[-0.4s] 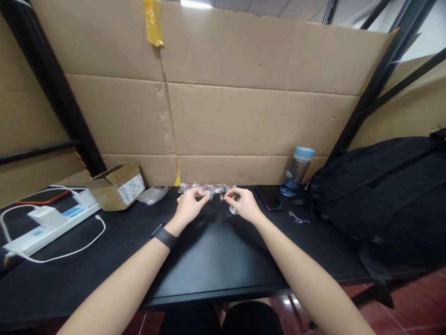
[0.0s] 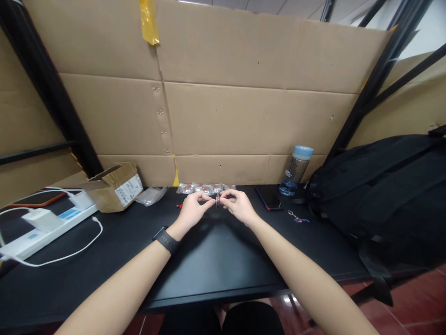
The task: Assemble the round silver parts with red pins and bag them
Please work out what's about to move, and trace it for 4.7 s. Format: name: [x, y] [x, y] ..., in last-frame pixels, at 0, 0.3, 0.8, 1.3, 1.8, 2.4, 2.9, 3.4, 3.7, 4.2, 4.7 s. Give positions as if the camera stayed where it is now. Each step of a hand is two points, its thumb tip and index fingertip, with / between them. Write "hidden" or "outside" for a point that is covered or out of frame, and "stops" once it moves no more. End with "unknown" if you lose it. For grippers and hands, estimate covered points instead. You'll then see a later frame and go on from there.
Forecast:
round silver disc: [219, 200] [217, 202] [219, 198] [222, 196] [230, 190] [228, 200] [233, 212] [229, 214] [226, 215] [218, 213] [216, 210]
small clear plastic bag: hidden hidden hidden [148, 191] [216, 209] [217, 212] [215, 210] [216, 208] [215, 208] [212, 207] [216, 212]
small red pin: [215, 200] [214, 201] [214, 198] [217, 196] [227, 188] [231, 198] [230, 209] [227, 212] [223, 213] [217, 216] hidden
left hand: [215, 201]/[211, 203] [213, 200]/[210, 202] [166, 186]/[164, 182] [147, 185]/[145, 189] [205, 212]/[209, 216] [209, 221]/[223, 217] [218, 222]/[222, 221] [217, 231]/[226, 227] [217, 233]/[226, 227] [215, 232]/[224, 228] [206, 226]/[219, 228]
right hand: [218, 199]/[221, 200] [217, 201]/[218, 192] [219, 199]/[218, 191] [222, 197]/[221, 189] [230, 190]/[230, 181] [226, 207]/[226, 198] [233, 220]/[230, 214] [228, 225]/[227, 216] [230, 222]/[225, 216] [220, 217]/[221, 212] [217, 211]/[219, 203]

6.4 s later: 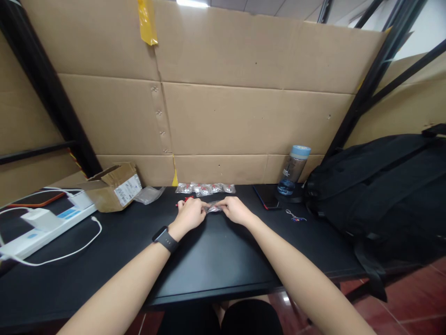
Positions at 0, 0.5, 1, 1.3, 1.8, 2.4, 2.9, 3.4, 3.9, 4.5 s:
round silver disc: [213, 207] [211, 206] [218, 205] [221, 196] [226, 186] stops
round silver disc: hidden hidden hidden hidden [234, 208] [233, 207] [222, 196] [213, 199] [214, 200] [216, 206]
small clear plastic bag: [213, 207] [211, 206] [217, 206] [221, 196] [226, 186] stops
small red pin: hidden hidden hidden hidden hidden hidden [210, 198] [210, 199] [213, 200] [219, 205]
left hand: [204, 210]/[210, 209] [210, 210]/[208, 209] [215, 210]/[211, 212] [202, 203]/[203, 204] [183, 202]/[187, 199] [191, 199]/[192, 202] [211, 201]/[212, 199] [212, 200]/[213, 202] [212, 201]/[213, 202] [213, 199]/[217, 198]
right hand: [222, 207]/[214, 208] [218, 204]/[215, 207] [219, 211]/[218, 204] [226, 200]/[225, 193] [227, 187]/[229, 181] [233, 214]/[228, 205] [221, 207]/[220, 193] [213, 210]/[214, 194] [215, 200]/[215, 203] [220, 207]/[221, 210]

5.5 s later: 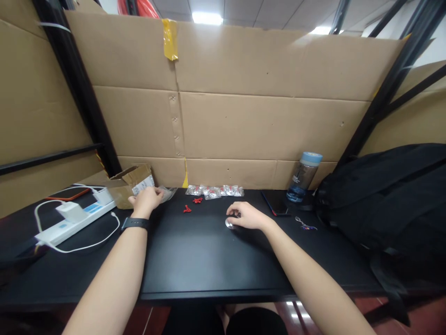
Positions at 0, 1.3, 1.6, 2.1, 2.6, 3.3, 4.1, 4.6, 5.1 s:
round silver disc: hidden [242, 215] [241, 213] [240, 201] [235, 198] [226, 201] stops
small clear plastic bag: [164, 194] [228, 205] stops
small red pin: [197, 200] [197, 200] [198, 201] [202, 197] [217, 203] [216, 202] [220, 201] stops
left hand: [165, 193]/[163, 195] [192, 199]/[196, 197] [197, 203]/[199, 202] [204, 198]/[204, 199] [219, 201]/[217, 200] [220, 205]/[214, 203] [220, 201]/[223, 202] stops
right hand: [229, 221]/[228, 217] [243, 220]/[239, 214] [246, 218]/[241, 210] [240, 210]/[238, 198] [234, 208]/[233, 194] [227, 210]/[228, 197] [223, 210]/[225, 197] stops

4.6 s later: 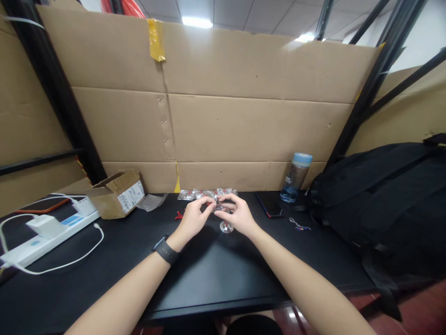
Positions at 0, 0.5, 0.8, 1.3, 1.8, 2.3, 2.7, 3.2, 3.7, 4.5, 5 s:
round silver disc: [226, 226] [226, 226] [226, 226] [226, 226] [226, 226] [226, 226] [226, 226] [243, 230] [244, 232] [226, 213] [236, 205]
round silver disc: [217, 205] [217, 206] [216, 207] [217, 207] [217, 210] [218, 220] [227, 227] [222, 232] [223, 224] [220, 213] hidden
small red pin: [214, 203] [213, 206] [213, 206] [216, 210] [220, 214] [224, 218] [249, 215] [243, 218] [245, 227] hidden hidden
left hand: [214, 205]/[216, 205] [214, 206]/[216, 207] [213, 208]/[216, 208] [214, 208]/[215, 210] [216, 210]/[218, 210] [222, 223]/[226, 216] [223, 227]/[235, 222] [224, 227]/[222, 230] [221, 220]/[220, 224] [220, 210]/[221, 212] [216, 210]/[219, 207]
right hand: [215, 215]/[220, 203] [216, 214]/[218, 204] [215, 216]/[218, 206] [218, 210]/[217, 214] [221, 211]/[222, 215] [229, 216]/[228, 219] [252, 209]/[252, 213] [246, 225]/[241, 219] [248, 233]/[243, 232] [228, 212]/[226, 203] [237, 206]/[236, 195]

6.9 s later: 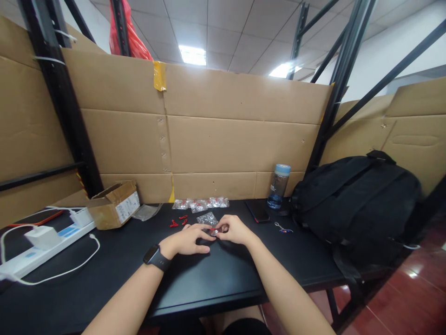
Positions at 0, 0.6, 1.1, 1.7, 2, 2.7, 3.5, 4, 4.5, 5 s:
round silver disc: [217, 231] [213, 227] [209, 225] [206, 221] [210, 221] [209, 221] [207, 225] [210, 218] [182, 207] [182, 207]
small clear plastic bag: [208, 221] [207, 218] [205, 219] [206, 224] [209, 224] [208, 222] [207, 225] [210, 219] [182, 207] [182, 207]
left hand: [208, 252]/[216, 241] [206, 246]/[214, 235] [202, 246]/[212, 238] [196, 240]/[206, 239] [199, 227]/[200, 221] [203, 220]/[202, 223] [207, 228]/[206, 225] [204, 220]/[204, 221] [177, 211]/[178, 207] [182, 217]/[182, 220]
right hand: [216, 236]/[215, 231] [216, 230]/[214, 229] [212, 228]/[212, 224] [208, 224]/[208, 216] [220, 225]/[209, 221] [214, 220]/[212, 220] [215, 227]/[207, 223] [215, 214]/[214, 213] [223, 230]/[221, 218] [227, 229]/[223, 220]

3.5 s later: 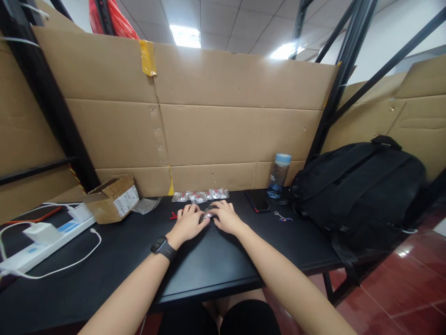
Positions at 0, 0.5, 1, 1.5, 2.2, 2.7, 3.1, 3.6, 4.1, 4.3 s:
round silver disc: [207, 217] [210, 210] [181, 200] stops
round silver disc: hidden hidden [226, 215] [227, 214] [210, 207] [209, 207] [209, 207] [207, 211] [214, 218] [213, 220]
small clear plastic bag: [207, 217] [210, 211] [181, 200] stops
small red pin: [183, 210] [183, 210] [183, 210] [182, 212] [205, 206] [206, 205] [206, 207] [206, 210] [212, 215] [211, 216]
left hand: [208, 219]/[206, 217] [204, 211]/[204, 212] [177, 204]/[178, 200] [182, 210]/[182, 212] [207, 207]/[208, 207] [206, 206]/[208, 208] [205, 207]/[207, 209] [207, 209]/[208, 212] [212, 219]/[214, 216] [211, 221]/[213, 217]
right hand: [215, 218]/[207, 214] [215, 206]/[214, 204] [223, 221]/[221, 210] [227, 220]/[223, 212] [210, 215]/[210, 201] [208, 216]/[210, 203] [207, 214]/[210, 205] [209, 212]/[210, 211] [213, 211]/[214, 213] [214, 211]/[214, 214]

